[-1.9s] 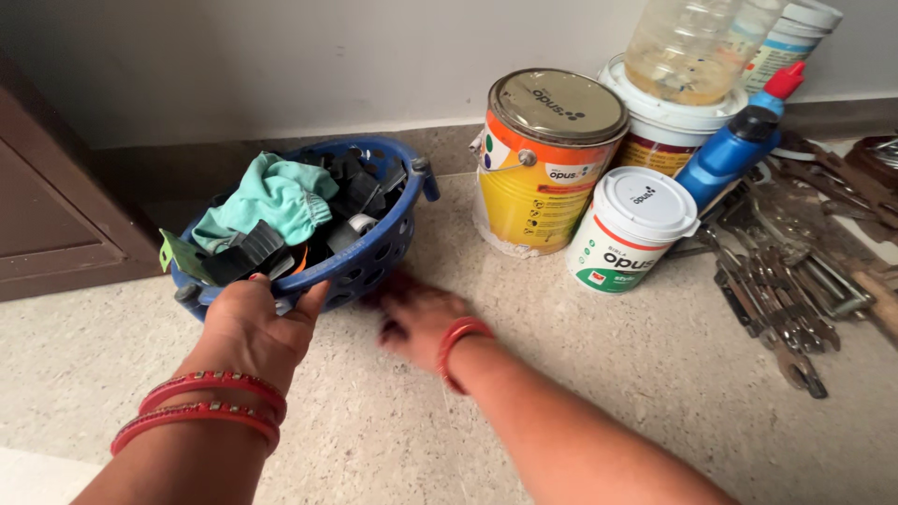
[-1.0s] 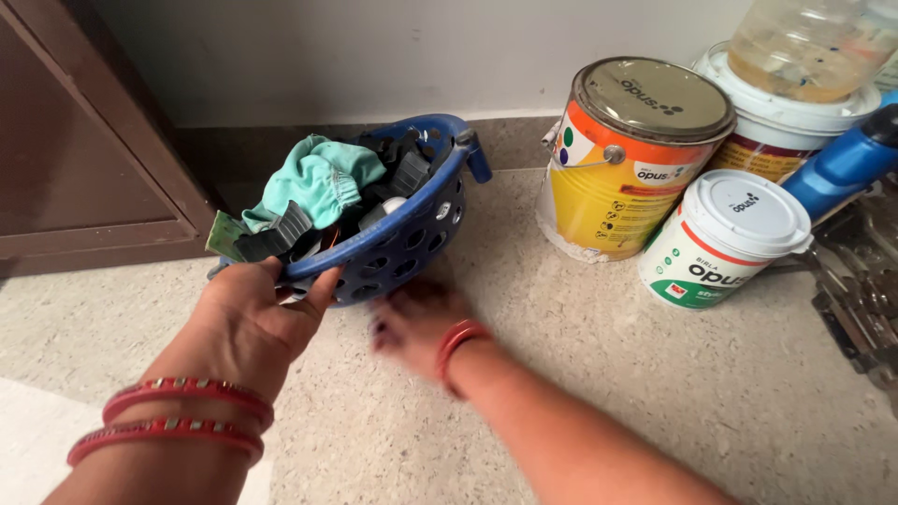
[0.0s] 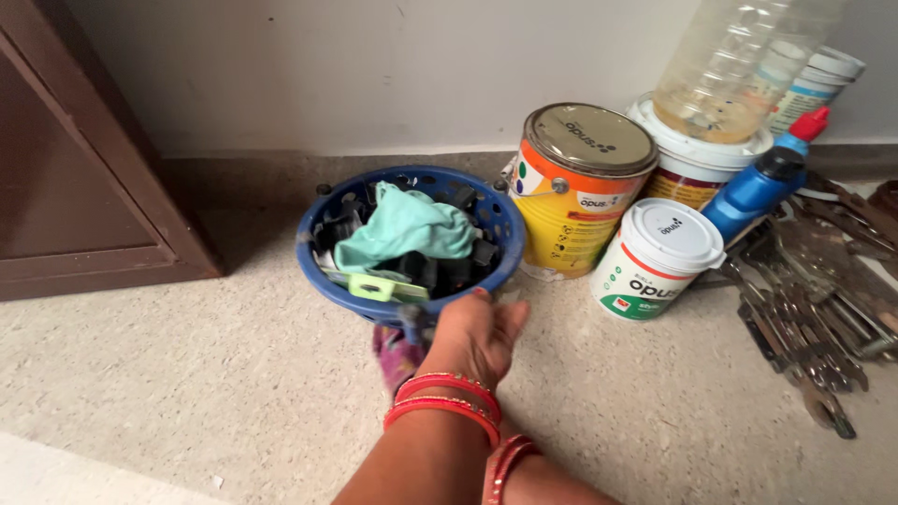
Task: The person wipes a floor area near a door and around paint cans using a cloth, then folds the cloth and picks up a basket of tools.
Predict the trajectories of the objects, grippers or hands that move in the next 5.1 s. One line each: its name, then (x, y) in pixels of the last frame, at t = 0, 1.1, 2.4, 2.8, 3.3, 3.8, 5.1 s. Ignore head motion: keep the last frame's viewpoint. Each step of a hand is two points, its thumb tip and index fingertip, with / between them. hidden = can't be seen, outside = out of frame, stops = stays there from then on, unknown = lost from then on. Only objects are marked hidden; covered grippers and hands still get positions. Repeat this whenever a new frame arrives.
blue plastic basket: (411, 245) (379, 240) (361, 248) stops
purple cloth: (397, 358) (329, 321) (239, 397) (200, 340) outside (319, 406) (432, 392)
left hand: (482, 292)/(490, 290) (287, 243)/(307, 243) (246, 256)/(263, 260) (120, 365)/(134, 368) (26, 485)/(46, 478) (160, 428)/(160, 394) (430, 483)/(446, 425)
right hand: (413, 445)/(421, 396) (271, 393)/(290, 344) (270, 425)/(269, 421) (218, 411)/(199, 366) outside (343, 377)/(330, 366) (459, 458)/(458, 440)

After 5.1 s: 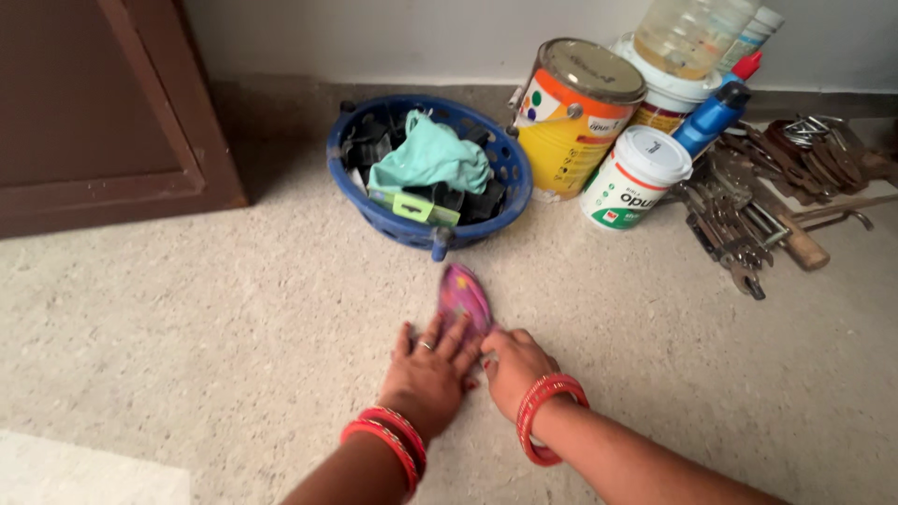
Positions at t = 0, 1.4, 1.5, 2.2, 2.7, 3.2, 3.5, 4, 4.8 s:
purple cloth: (463, 309) outside outside outside (103, 378) outside outside (118, 255) (400, 198)
left hand: (474, 380)/(478, 335) outside outside outside (161, 477)/(139, 396) outside outside (100, 293)/(62, 194) (429, 142)/(414, 141)
right hand: (491, 361)/(487, 348) outside outside outside (170, 385)/(162, 370) (73, 448)/(60, 432) (53, 440)/(43, 423) (108, 334)/(94, 287) (420, 137)/(408, 136)

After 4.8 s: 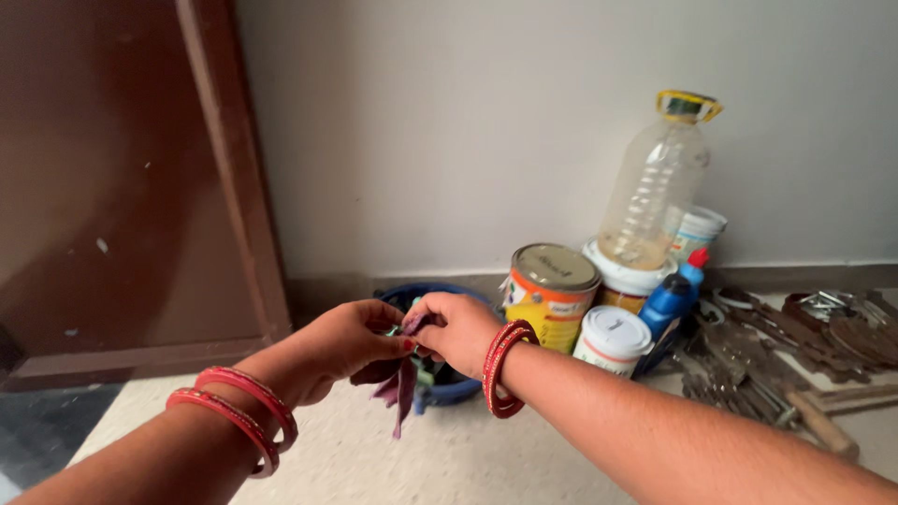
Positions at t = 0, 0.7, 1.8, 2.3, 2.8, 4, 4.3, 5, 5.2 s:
purple cloth: (400, 368) (511, 385) (508, 351) (473, 392) (533, 391) (535, 303) (531, 274) (569, 293) (580, 263)
left hand: (413, 337)/(411, 334) (497, 337)/(487, 334) (446, 316)/(459, 299) (448, 316)/(439, 332) (502, 371)/(515, 331) (522, 292)/(504, 249) (519, 261)/(513, 255) (501, 262)/(520, 274) (504, 262)/(515, 277)
right hand: (413, 333)/(408, 332) (507, 325)/(495, 329) (545, 342)/(543, 328) (515, 385)/(488, 377) (521, 336)/(515, 320) (545, 267)/(548, 244) (533, 279)/(528, 254) (559, 285)/(576, 267) (582, 278)/(584, 244)

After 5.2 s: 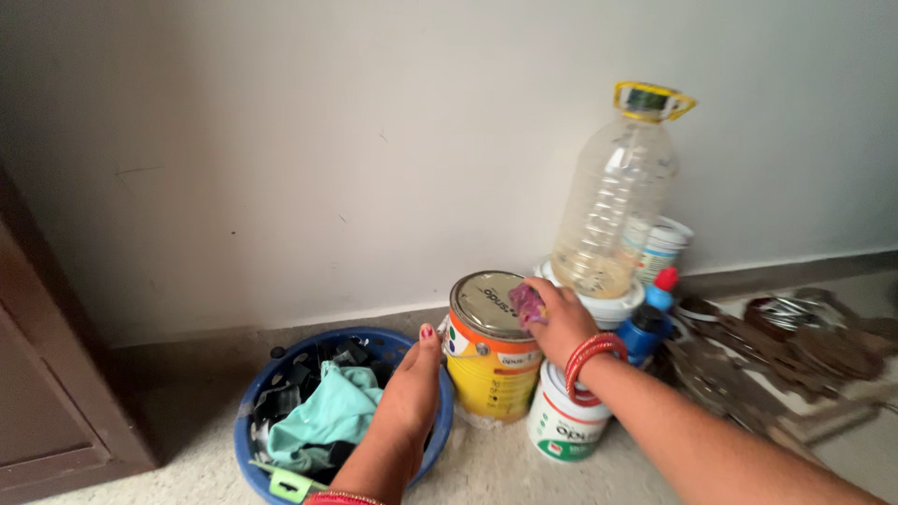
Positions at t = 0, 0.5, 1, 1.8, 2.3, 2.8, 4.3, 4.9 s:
purple cloth: (528, 306) (494, 304) (438, 312) (573, 357) (584, 432) (577, 435) (519, 306) (432, 420)
small white and green paint tub: (568, 417) (568, 417) (568, 417) (568, 417) (550, 416) (543, 430) (549, 292) (549, 292)
left hand: (425, 332)/(446, 340) (455, 318)/(456, 331) (444, 318)/(435, 324) (511, 370)/(509, 380) (517, 369)/(513, 382) (511, 397)/(498, 399) (460, 327)/(450, 322) (424, 439)/(411, 419)
right hand: (532, 324)/(531, 281) (485, 321)/(485, 298) (451, 340)/(429, 321) (586, 381)/(567, 363) (567, 401)/(584, 372) (557, 394)/(553, 383) (506, 311)/(527, 286) (429, 397)/(415, 360)

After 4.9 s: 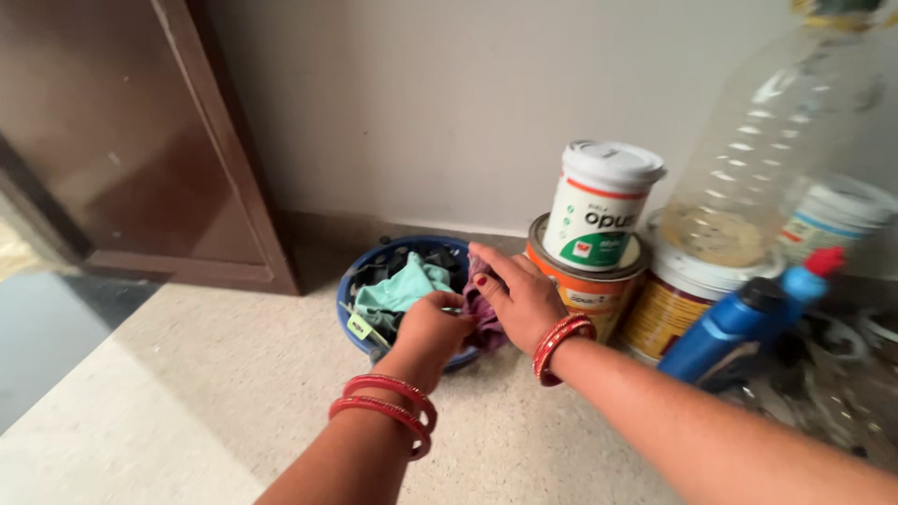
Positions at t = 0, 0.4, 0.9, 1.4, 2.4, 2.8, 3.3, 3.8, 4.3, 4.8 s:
blue plastic basket: (410, 302) (410, 302) (410, 302) (410, 302) (410, 302) (410, 302) (410, 302) (443, 308) (445, 301) (420, 299)
purple cloth: (484, 306) (552, 321) (672, 429) (678, 453) (641, 410) (706, 469) (594, 460) (599, 421) (554, 394) (551, 392)
left hand: (476, 321)/(471, 304) (535, 322)/(531, 316) (609, 406)/(614, 376) (538, 420)/(546, 376) (559, 431)/(559, 375) (625, 456)/(614, 382) (536, 432)/(527, 372) (455, 355)/(446, 365) (446, 351)/(436, 341) (404, 332)/(406, 349)
right hand: (482, 281)/(478, 248) (579, 288)/(566, 277) (703, 397)/(706, 378) (619, 459)/(670, 430) (619, 431)/(641, 393) (661, 491)/(698, 455) (547, 504)/(570, 457) (566, 453)/(591, 411) (531, 437)/(535, 391) (528, 434)/(531, 390)

